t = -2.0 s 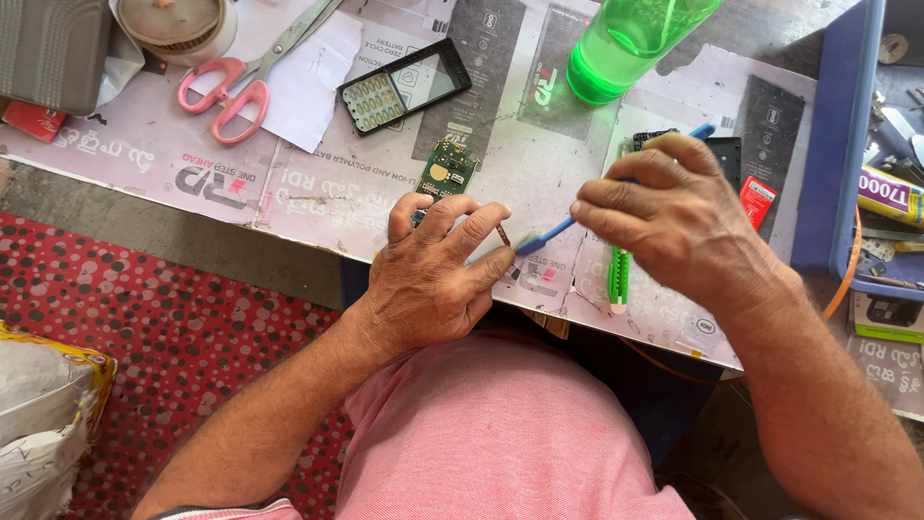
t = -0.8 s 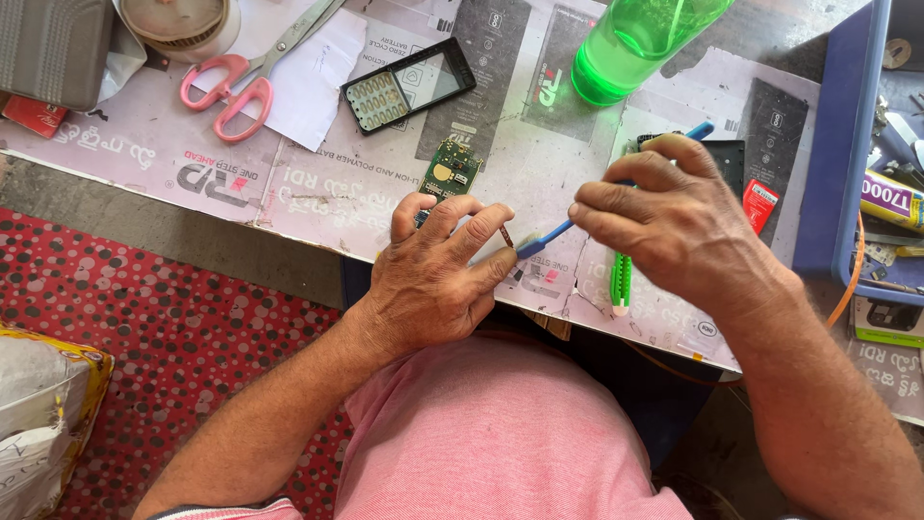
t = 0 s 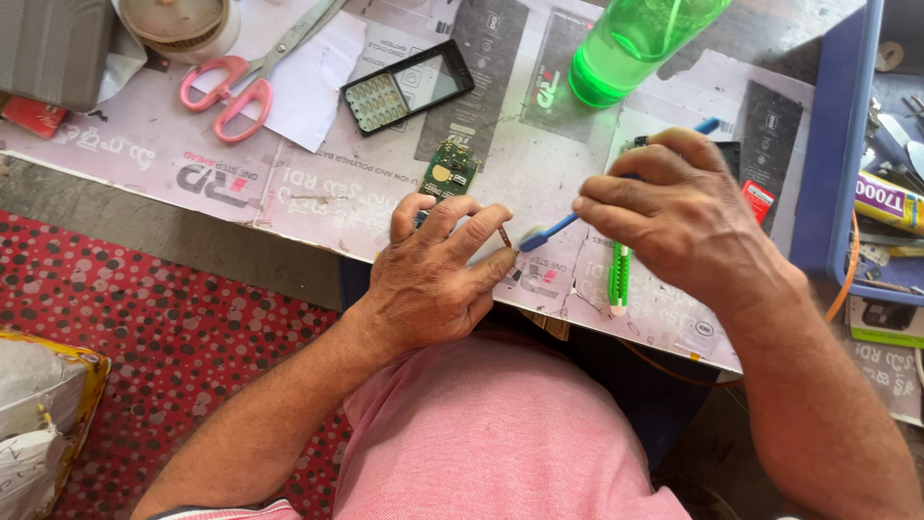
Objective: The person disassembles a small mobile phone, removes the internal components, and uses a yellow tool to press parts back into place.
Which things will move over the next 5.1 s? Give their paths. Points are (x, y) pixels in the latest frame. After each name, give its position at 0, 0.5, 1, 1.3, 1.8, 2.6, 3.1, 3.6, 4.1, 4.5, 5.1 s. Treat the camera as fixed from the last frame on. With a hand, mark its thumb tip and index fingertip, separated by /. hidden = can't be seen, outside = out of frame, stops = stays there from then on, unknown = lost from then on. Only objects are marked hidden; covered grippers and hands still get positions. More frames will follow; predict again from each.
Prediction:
blue toothbrush: (618, 186) (642, 180) (636, 212) (637, 218) (592, 227) (582, 156) stops
green phone circuit board: (443, 186) (443, 186) (443, 186) (443, 186) (443, 186) (443, 186) (467, 175) (462, 174) (477, 184) (508, 181) (490, 173)
small phone LCD screen with white back: (484, 243) (488, 242) (488, 240) (491, 243) (477, 249) (582, 207) (586, 230) (584, 235) (556, 221) (578, 204) (571, 201)
left hand: (490, 285)/(512, 255) (492, 286)/(512, 255) (494, 282)/(515, 253) (496, 283)/(516, 259) (484, 264)/(511, 252) (461, 170)/(438, 117) (470, 201)/(434, 155) (479, 198)/(453, 167) (498, 165)/(498, 140) (529, 171)/(516, 142) (492, 157)/(504, 126)
right hand: (610, 223)/(577, 208) (630, 211)/(601, 195) (627, 246)/(592, 226) (645, 237)/(621, 219) (573, 236)/(595, 221) (588, 224)/(581, 202) (590, 238)/(579, 220) (601, 245)/(583, 232) (573, 229)/(560, 221) (595, 214)/(587, 200) (567, 235)/(580, 186)

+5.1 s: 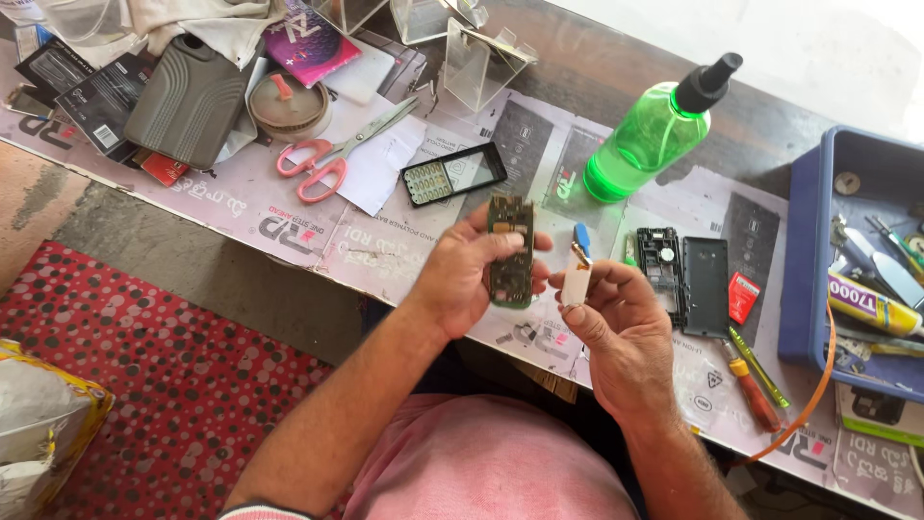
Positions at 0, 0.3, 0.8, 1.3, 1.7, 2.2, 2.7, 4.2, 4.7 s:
green phone circuit board: (510, 253) (507, 261) (524, 263) (527, 264) (521, 264) (529, 275) stops
small phone LCD screen with white back: (576, 282) (571, 267) (573, 254) (582, 264) (579, 272) (582, 258) (569, 259) (544, 246) (551, 247)
left hand: (512, 240)/(524, 217) (486, 222)/(540, 219) (510, 238)/(543, 221) (525, 255)/(531, 239) (512, 248)/(515, 203) (527, 257)/(547, 236) (520, 251)/(543, 231) stops
right hand: (572, 310)/(584, 271) (582, 289)/(576, 258) (580, 279)/(589, 251) (583, 286)/(604, 239) (595, 274)/(592, 252) (604, 250)/(608, 225) (586, 254)/(582, 229) (565, 232)/(566, 222) (579, 235)/(577, 222)

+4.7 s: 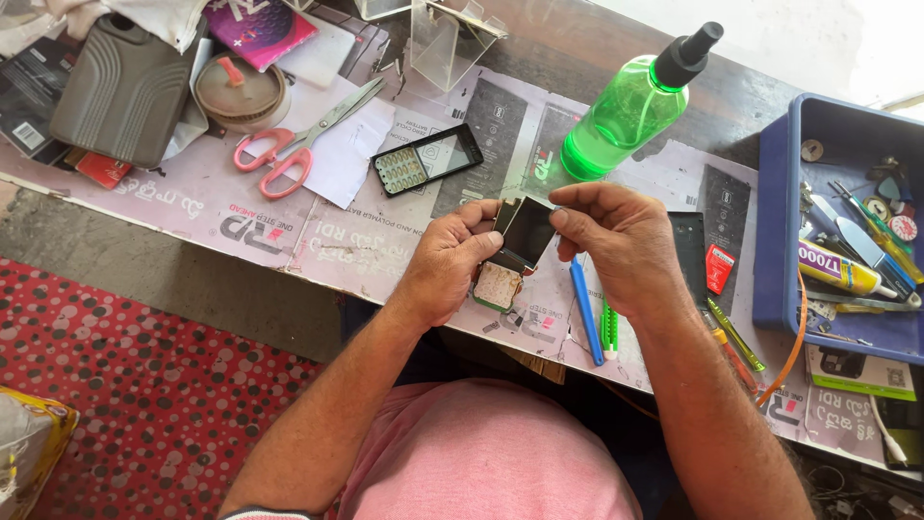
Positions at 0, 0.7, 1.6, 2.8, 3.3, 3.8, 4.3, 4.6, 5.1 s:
small phone LCD screen with white back: (528, 231) (562, 234) (532, 238) (535, 232) (539, 232) (533, 238) (525, 239) (533, 244) (537, 254)
left hand: (498, 237)/(519, 209) (496, 236)/(514, 216) (494, 230)/(507, 208) (492, 243)/(511, 208) (507, 256)/(522, 209) (524, 275)/(516, 211) (517, 270)/(510, 210) (520, 264)/(506, 217) (515, 257)/(503, 226)
right hand: (556, 217)/(553, 203) (580, 235)/(568, 192) (550, 252)/(546, 244) (546, 251)/(548, 238) (551, 247)/(550, 231) (547, 252)/(545, 223) (521, 279)/(528, 225) (530, 284)/(527, 226) (542, 283)/(523, 239)

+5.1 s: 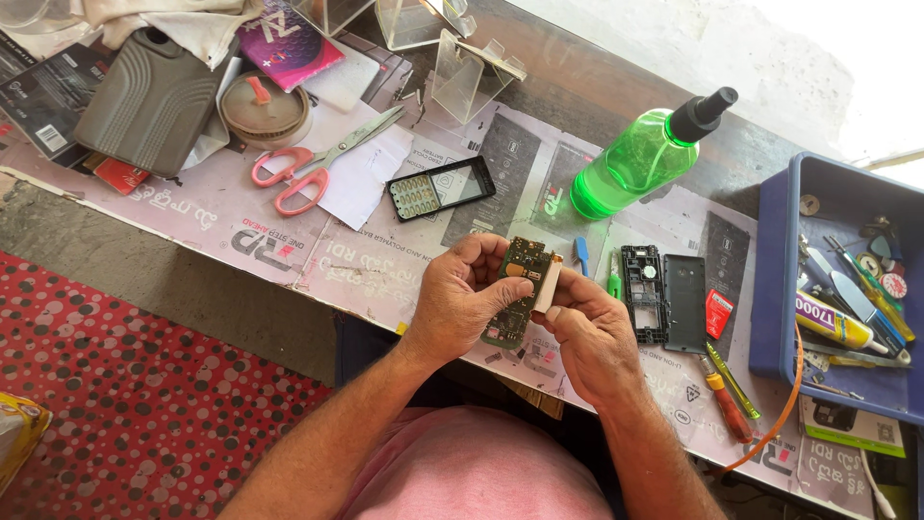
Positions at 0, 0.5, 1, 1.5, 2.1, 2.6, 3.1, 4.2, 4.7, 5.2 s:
green phone circuit board: (515, 293) (518, 295) (522, 291) (526, 293) (538, 311) (534, 319) (524, 318) (499, 350) (512, 343) (498, 346)
small phone LCD screen with white back: (547, 285) (546, 280) (548, 280) (553, 276) (556, 292) (555, 296) (548, 296) (533, 331) (538, 321) (529, 326)
left hand: (527, 286)/(517, 255) (518, 274)/(518, 262) (518, 270)/(515, 261) (522, 275)/(512, 272) (528, 261)/(528, 246) (519, 267)/(527, 255) (521, 268)/(528, 254) (485, 301)/(493, 283) (501, 303)/(511, 293) (505, 297)/(508, 300)
right hand: (551, 314)/(534, 269) (554, 305)/(539, 267) (546, 304)/(539, 264) (545, 304)/(539, 268) (555, 314)/(540, 280) (555, 319)/(541, 281) (542, 322)/(533, 281) (524, 356)/(512, 312) (532, 346)/(524, 309) (524, 344)/(514, 314)

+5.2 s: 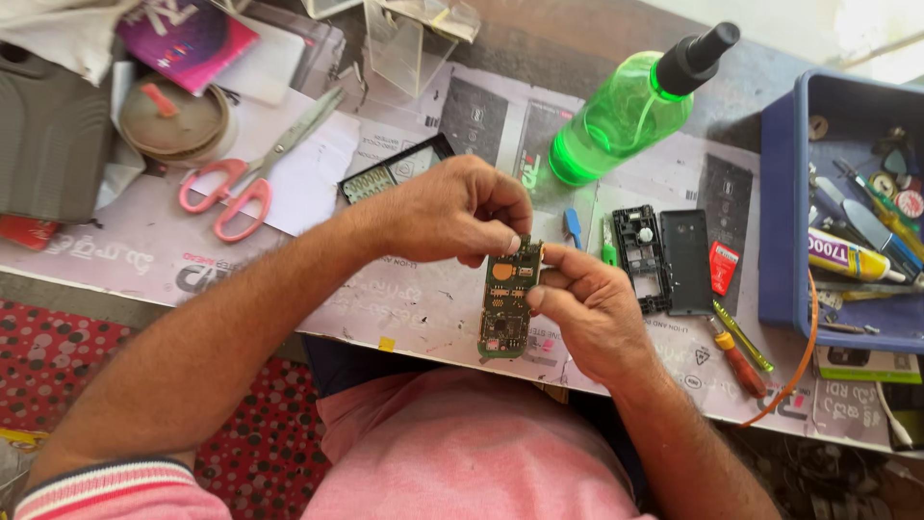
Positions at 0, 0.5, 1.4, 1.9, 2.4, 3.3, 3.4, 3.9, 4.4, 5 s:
small phone LCD screen with white back: (539, 272) (539, 284) (536, 293) (534, 294) hidden hidden hidden hidden hidden hidden
right hand: (535, 293)/(519, 260) (558, 264)/(528, 254) (553, 271)/(527, 264) (552, 273)/(527, 267) (548, 269)/(523, 264) (542, 268)/(518, 268) (540, 270)/(517, 266) (532, 267)/(512, 260) stops

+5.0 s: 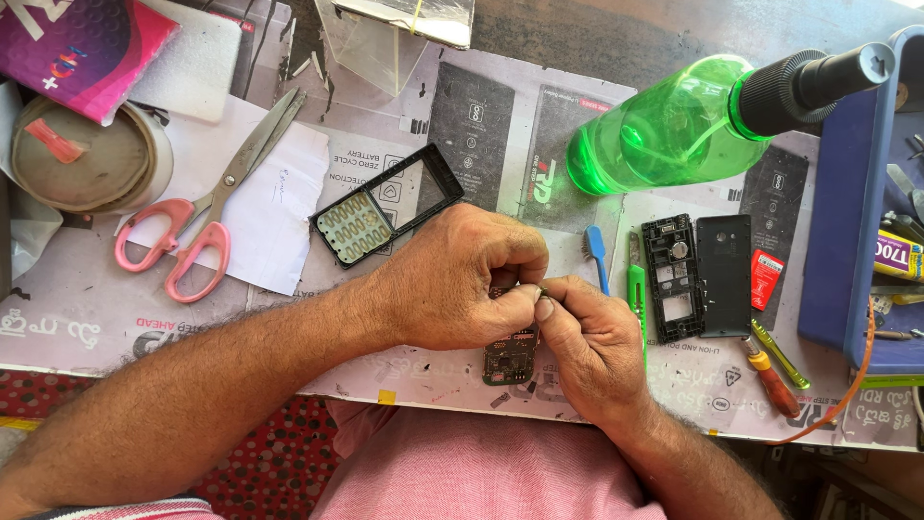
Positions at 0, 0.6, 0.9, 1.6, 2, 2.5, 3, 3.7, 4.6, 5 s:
green phone circuit board: (513, 338) (515, 338) (516, 337) (517, 342) (518, 341) (520, 338) (526, 339) (522, 336) (533, 339) (540, 347)
left hand: (527, 300)/(520, 288) (529, 298)/(522, 286) (524, 300)/(521, 286) (520, 307)/(527, 290) (519, 303)/(529, 290) (518, 298)/(528, 289) (522, 288)/(530, 284) (523, 297)/(531, 286) (534, 294)/(541, 286) (529, 282)/(534, 277)
right hand: (543, 302)/(524, 296) (545, 302)/(526, 293) (546, 302)/(526, 295) (550, 307)/(531, 296) (549, 307)/(533, 303) (549, 304)/(535, 300) (550, 306)/(530, 300) (552, 305)/(533, 295) (581, 314)/(547, 301) (583, 317)/(554, 309)

